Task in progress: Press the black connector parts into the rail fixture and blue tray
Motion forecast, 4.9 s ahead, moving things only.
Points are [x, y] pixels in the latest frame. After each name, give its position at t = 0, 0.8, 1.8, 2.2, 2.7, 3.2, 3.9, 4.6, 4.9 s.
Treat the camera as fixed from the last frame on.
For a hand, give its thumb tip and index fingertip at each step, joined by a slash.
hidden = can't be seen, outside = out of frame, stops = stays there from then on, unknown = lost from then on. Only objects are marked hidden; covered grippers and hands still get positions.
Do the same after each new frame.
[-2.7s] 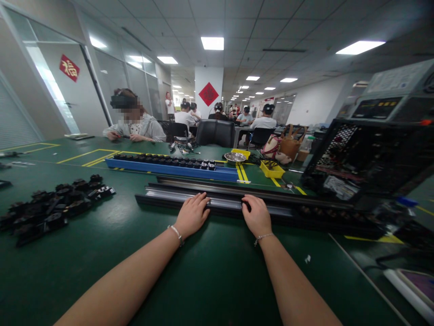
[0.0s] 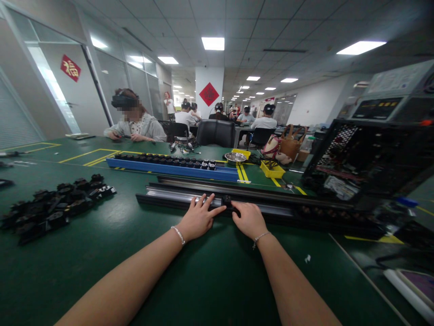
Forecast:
black socket connector: [227, 201] [220, 199] [217, 198] [215, 197] [211, 197] [209, 197] [203, 196] [199, 195] [196, 194]
left hand: [211, 219]/[224, 207] [213, 219]/[226, 203] [213, 218]/[223, 202] [214, 216]/[222, 201] [212, 216]/[216, 200] [211, 215]/[217, 199] [206, 213]/[209, 198] [203, 214]/[205, 197] [201, 213]/[202, 197]

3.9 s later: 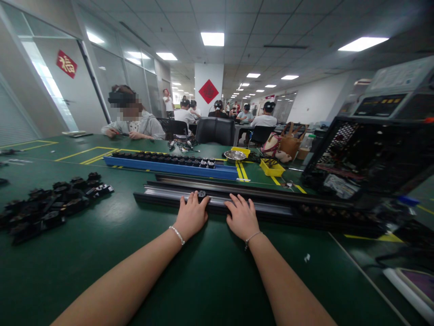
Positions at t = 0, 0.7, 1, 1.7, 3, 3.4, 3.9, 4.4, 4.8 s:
black socket connector: [201, 195] [197, 194] [195, 193] [189, 193] [178, 192] [176, 192] [173, 192] [170, 191] [167, 191]
left hand: [204, 212]/[208, 197] [202, 213]/[204, 196] [200, 212]/[201, 196] [196, 214]/[195, 195] [187, 213]/[184, 193] [184, 213]/[181, 192] [182, 213]/[179, 192] [180, 212]/[176, 192] [178, 211]/[172, 191]

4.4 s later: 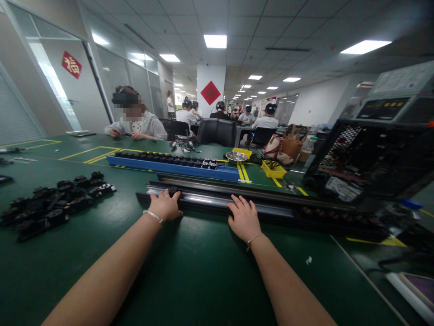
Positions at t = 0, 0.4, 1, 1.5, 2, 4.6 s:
black socket connector: [172, 191] [169, 191] [165, 190] [161, 189] [158, 190] [148, 189]
left hand: [181, 212]/[178, 192] [179, 211]/[174, 192] [177, 210]/[171, 191] [173, 208]/[168, 191] [172, 207]/[165, 191] [158, 190]/[149, 190]

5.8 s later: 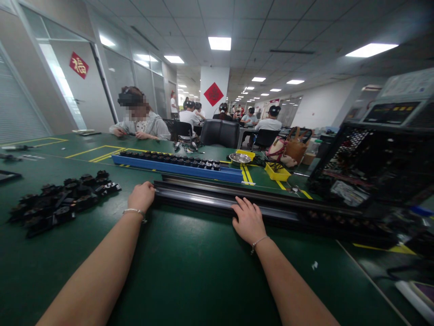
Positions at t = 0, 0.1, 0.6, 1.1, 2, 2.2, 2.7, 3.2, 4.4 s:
black socket connector: [151, 188] [148, 187] [130, 183] hidden hidden hidden hidden hidden hidden
black socket connector: [304, 216] [304, 216] [304, 216] [304, 216] [302, 215] [301, 214] [303, 213] [301, 212] [296, 211]
left hand: [151, 188]/[153, 188] [149, 187]/[151, 187] [141, 184]/[134, 183] unknown
right hand: [236, 217]/[231, 208] [236, 217]/[231, 209] [236, 217]/[230, 208] [235, 216]/[230, 206] [290, 211]/[298, 203] [291, 211]/[296, 203] [298, 214]/[304, 207] [299, 215]/[300, 206] [292, 212]/[294, 206]

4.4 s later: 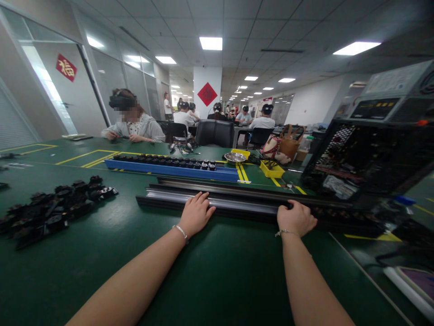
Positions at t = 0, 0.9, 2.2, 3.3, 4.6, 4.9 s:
black socket connector: [290, 206] [285, 205] [279, 205] [275, 204] [268, 204] [267, 204]
right hand: [286, 208]/[288, 202] [281, 206]/[284, 202] [276, 206]/[277, 202] [272, 206]/[273, 200] [266, 205]/[266, 199] [265, 205]/[265, 199]

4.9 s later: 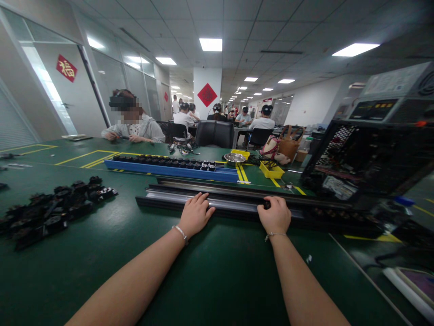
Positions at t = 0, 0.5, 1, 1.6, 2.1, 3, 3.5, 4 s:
black socket connector: [267, 205] [265, 204] [262, 204] [259, 204] [256, 204] [253, 204] [250, 204] [248, 204]
right hand: [264, 206]/[264, 200] [262, 205]/[263, 198] [260, 205]/[260, 198] [257, 204]/[257, 198] [254, 204]/[254, 199] [249, 204]/[249, 199] [247, 204]/[247, 200] [245, 204]/[245, 201]

